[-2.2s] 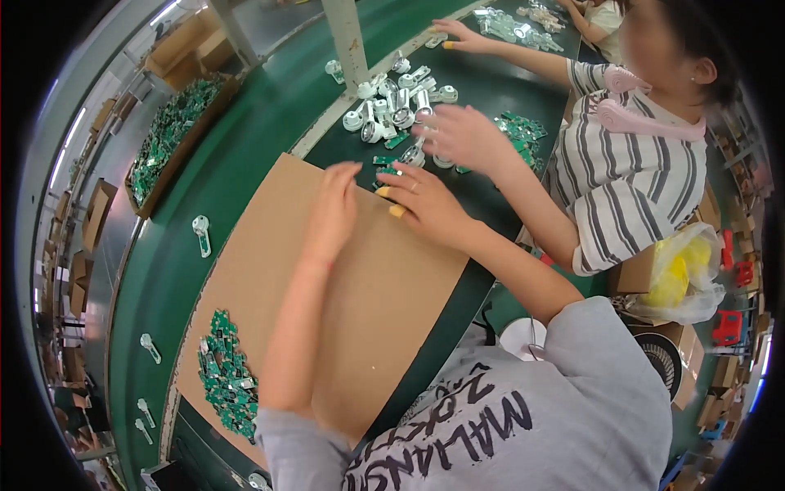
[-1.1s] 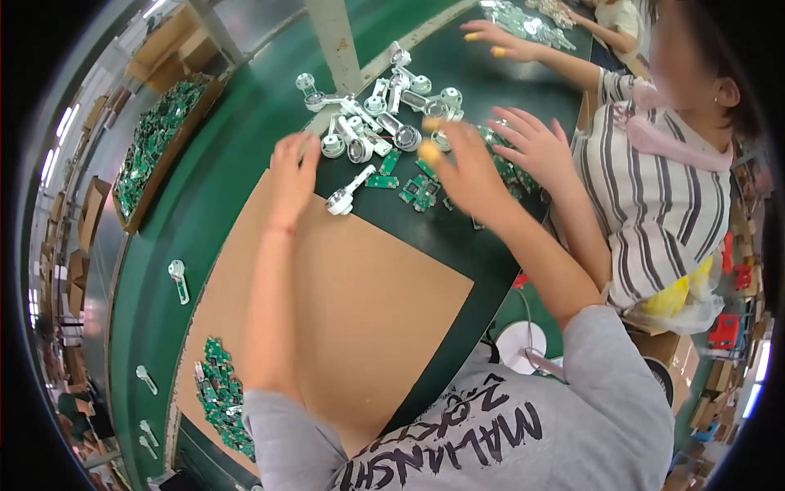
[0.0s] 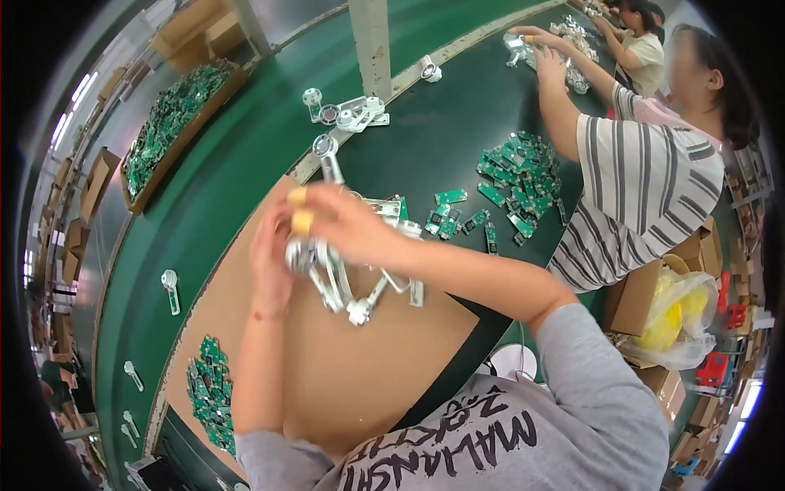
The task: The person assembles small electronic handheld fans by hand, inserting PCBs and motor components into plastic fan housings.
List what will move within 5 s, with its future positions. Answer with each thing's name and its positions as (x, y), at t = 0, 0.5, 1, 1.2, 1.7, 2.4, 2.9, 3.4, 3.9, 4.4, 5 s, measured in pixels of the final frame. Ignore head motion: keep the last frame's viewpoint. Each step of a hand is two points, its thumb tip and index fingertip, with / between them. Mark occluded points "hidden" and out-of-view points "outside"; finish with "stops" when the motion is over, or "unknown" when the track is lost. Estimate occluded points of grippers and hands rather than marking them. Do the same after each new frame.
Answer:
brown cardboard sheet: (321, 325) (321, 325) (321, 325) (321, 325) (301, 322) (291, 366) (283, 359) (294, 369) stops
bunch of white fan housings: (350, 255) (375, 295) (352, 252) (334, 269) (297, 321) stops
white fan housing: hidden hidden hidden outside outside outside (217, 470) (223, 481) (288, 473) (298, 462) (300, 474)
green circuit board: hidden hidden hidden hidden hidden hidden (247, 432) (247, 432) (251, 426) (279, 435) (280, 445)
left hand: (265, 216)/(292, 201) (372, 139)/(362, 98) (328, 206)/(334, 168) (297, 283)/(293, 249) (240, 479)/(225, 474) (264, 450)/(249, 441) (247, 432)/(228, 423) (245, 453)/(241, 452) (257, 428)/(246, 422) (286, 432)/(279, 429) (292, 439)/(271, 425)
right hand: (305, 224)/(294, 208) (418, 80)/(428, 61) (372, 187)/(366, 167) (355, 229)/(335, 209) (385, 255)/(365, 225) (370, 308)/(353, 292) (382, 260)/(361, 242) (289, 426)/(258, 427) (312, 429)/(305, 428) (313, 421)/(314, 420) (308, 438)/(310, 434)

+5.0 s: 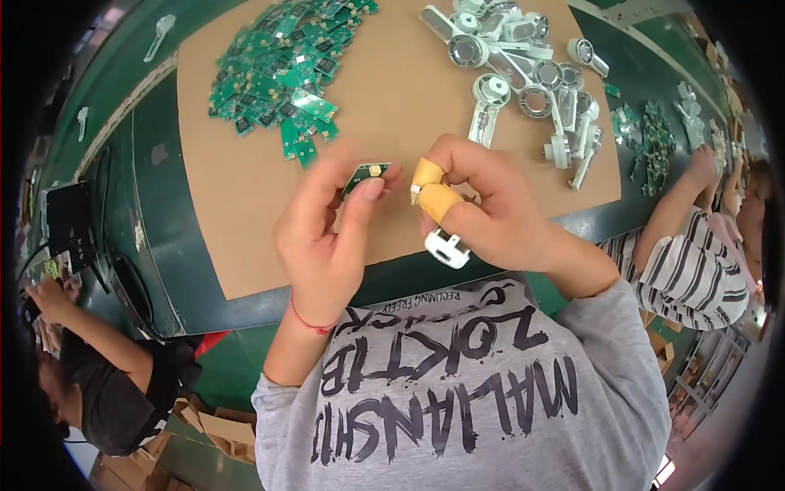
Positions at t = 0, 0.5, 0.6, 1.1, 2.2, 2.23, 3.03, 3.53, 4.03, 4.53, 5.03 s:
white fan housing: (451, 236) (461, 231) (465, 231) (439, 237) (423, 243) (423, 240) (383, 174) (385, 163) (395, 115) outside outside
green circuit board: (365, 177) (392, 167) (394, 165) (397, 170) (393, 207) (397, 206) (407, 192) (402, 189) (408, 146) hidden hidden
left hand: (374, 186)/(363, 141) (378, 172)/(391, 142) (382, 175)/(395, 142) (375, 181)/(388, 145) (386, 175)/(429, 181) (382, 172)/(422, 164) (380, 174)/(354, 111) (371, 159)/(294, 95) (371, 147)/(287, 92) (371, 178)/(362, 132) (384, 189)/(388, 152)
right hand: (427, 193)/(424, 192) (425, 168)/(405, 200) (426, 165)/(403, 201) (423, 180)/(405, 208) (431, 210)/(428, 196) (430, 221)/(427, 205) (421, 178)/(414, 165) (415, 166)/(420, 155) (415, 146)/(402, 173) outside outside

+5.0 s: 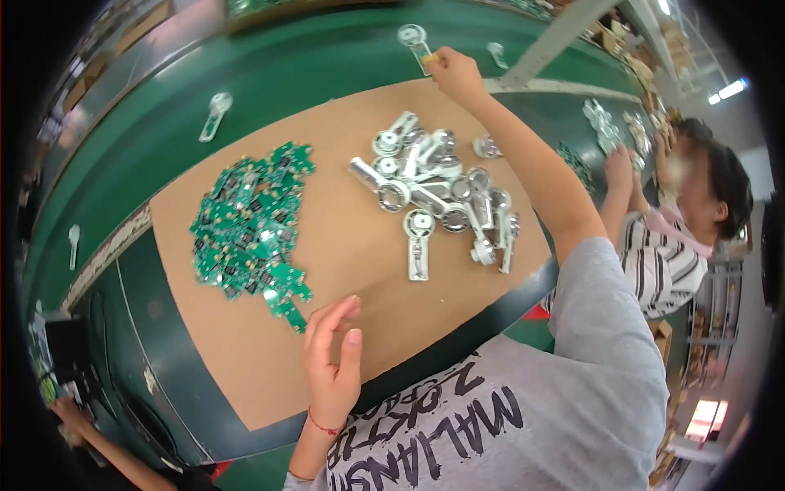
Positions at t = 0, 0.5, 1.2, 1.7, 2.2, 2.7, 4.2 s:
white fan housing: (417, 47) (538, 113) (532, 137) stops
white fan housing: (487, 147) (487, 147) (444, 254) (388, 334) (390, 345) (410, 349) (386, 350)
green circuit board: hidden hidden hidden (285, 277) (279, 279) (374, 343) (365, 341)
left hand: (355, 330)/(351, 301) (354, 324)/(353, 301) (390, 325)/(393, 305) (365, 351)/(365, 346) (277, 274)/(269, 264) (373, 328)/(374, 310) (356, 331)/(319, 298)
right hand: (427, 64)/(434, 66) (537, 115)/(546, 117) (478, 197)/(421, 196) (393, 339)/(363, 317) (383, 336)/(379, 329) (398, 331)/(396, 320) (369, 330)/(363, 317)

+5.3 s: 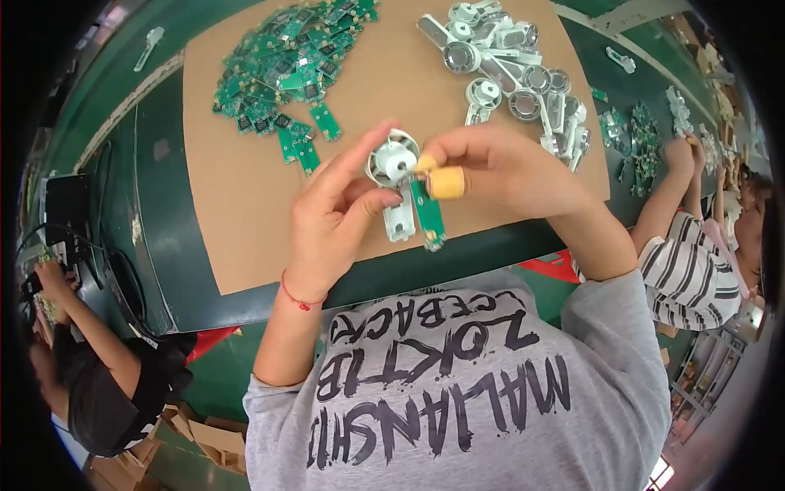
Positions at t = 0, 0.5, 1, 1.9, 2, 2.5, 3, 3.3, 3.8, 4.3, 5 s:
white fan housing: (396, 182) (389, 162) (381, 141) hidden hidden hidden hidden hidden hidden hidden (203, 10)
white fan housing: (449, 44) (449, 44) (449, 44) (432, 43) (424, 87) (406, 183) (412, 180) (409, 192) (455, 235) (472, 242) (410, 209)
green circuit board: (427, 212) (399, 192) (397, 190) hidden hidden hidden hidden hidden hidden hidden hidden
green circuit board: (325, 122) (325, 122) (325, 122) (325, 122) (325, 122) (325, 122) (339, 123) (379, 190) (389, 171) (411, 169) (384, 166)
left hand: (390, 192)/(383, 127) (375, 153)/(350, 103) (392, 150)/(335, 93) (392, 169)/(383, 116) (405, 175)/(396, 123) (372, 188)/(371, 176) (337, 133)/(330, 106) (383, 195)/(382, 177) (390, 174)/(398, 149) (395, 178)/(412, 143) (371, 182)/(374, 139)
right hand: (429, 186)/(416, 187) (420, 177)/(416, 164) (391, 182)/(396, 182) (445, 59)/(432, 30) (436, 97)/(426, 79) (428, 198)/(409, 180) (429, 191)/(424, 174) (429, 196)/(418, 186) (436, 182)/(429, 189) (435, 180)/(421, 203) (417, 172)/(401, 170)

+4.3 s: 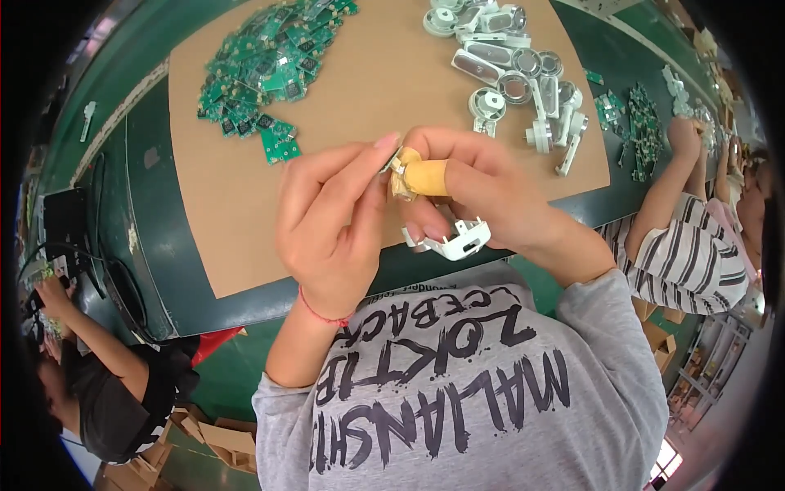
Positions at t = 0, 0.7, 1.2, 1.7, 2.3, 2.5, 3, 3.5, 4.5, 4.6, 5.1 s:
white fan housing: (449, 237) (387, 204) (395, 196) (364, 164) (367, 163) (366, 144) (254, 51) (192, 10) stops
white fan housing: (486, 112) (486, 112) (486, 112) (486, 112) (486, 112) (486, 112) (486, 112) (486, 112) (400, 220) (404, 219) (458, 220)
green circuit board: (389, 161) (361, 160) (378, 160) (446, 205) (396, 188) (393, 167) hidden hidden hidden hidden hidden
green circuit board: hidden hidden hidden hidden hidden hidden hidden (277, 128) (277, 128) (277, 128) (303, 133)
left hand: (377, 171)/(390, 134) (354, 177)/(351, 133) (360, 171)/(418, 183) (362, 160)/(343, 115) (372, 161)/(340, 101) (374, 151)/(333, 94) (384, 141)/(328, 90) (406, 158)/(403, 120) (384, 185)/(368, 159) (323, 136)/(293, 118) (311, 148)/(295, 106)
right hand: (417, 170)/(403, 195) (399, 164)/(383, 163) (403, 166)/(408, 156) (453, 189)/(434, 182) (404, 185)/(396, 163) (402, 157)/(401, 145) outside (493, 115)/(494, 97) (413, 199)/(400, 187) (410, 199)/(402, 189) (430, 194)/(423, 185)

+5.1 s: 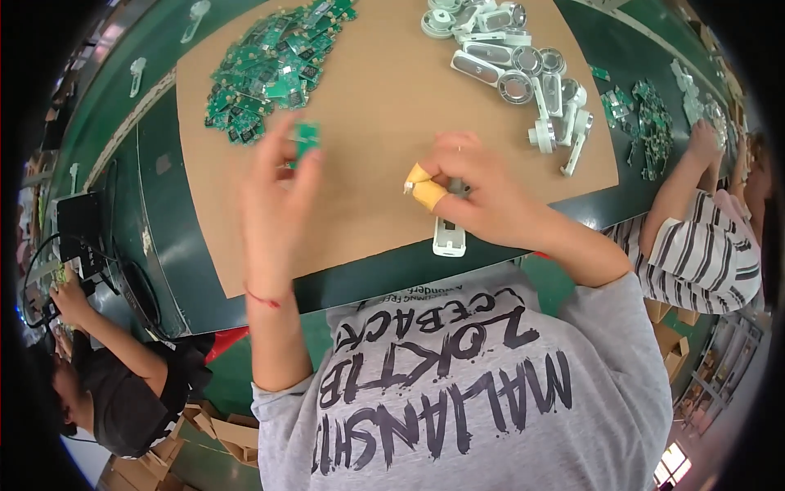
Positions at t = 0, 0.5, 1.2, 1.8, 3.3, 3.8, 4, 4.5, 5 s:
white fan housing: (451, 223) (435, 223) (423, 237) (426, 243) (368, 184) (364, 145) (343, 140) outside hidden
white fan housing: (492, 75) (492, 75) (492, 75) (492, 75) (492, 75) (492, 75) (492, 75) (492, 75) (435, 135)
green circuit board: (303, 141) (380, 164) (382, 163) (393, 169) (408, 189) (393, 170) (375, 173) hidden hidden
left hand: (313, 155)/(297, 114) (380, 175)/(388, 141) (361, 182)/(376, 137) (367, 184)/(391, 137) (384, 176)/(354, 114) (373, 152)/(340, 102) (385, 139)/(305, 88) (415, 157)/(377, 99) (406, 166)/(397, 132)
right hand: (431, 197)/(423, 188) (417, 175)/(413, 174) (409, 174)/(405, 183) (414, 171)/(411, 186) (415, 172)/(408, 177) (407, 157)/(413, 143) (378, 164)/(377, 177) outside (459, 153)/(445, 134)

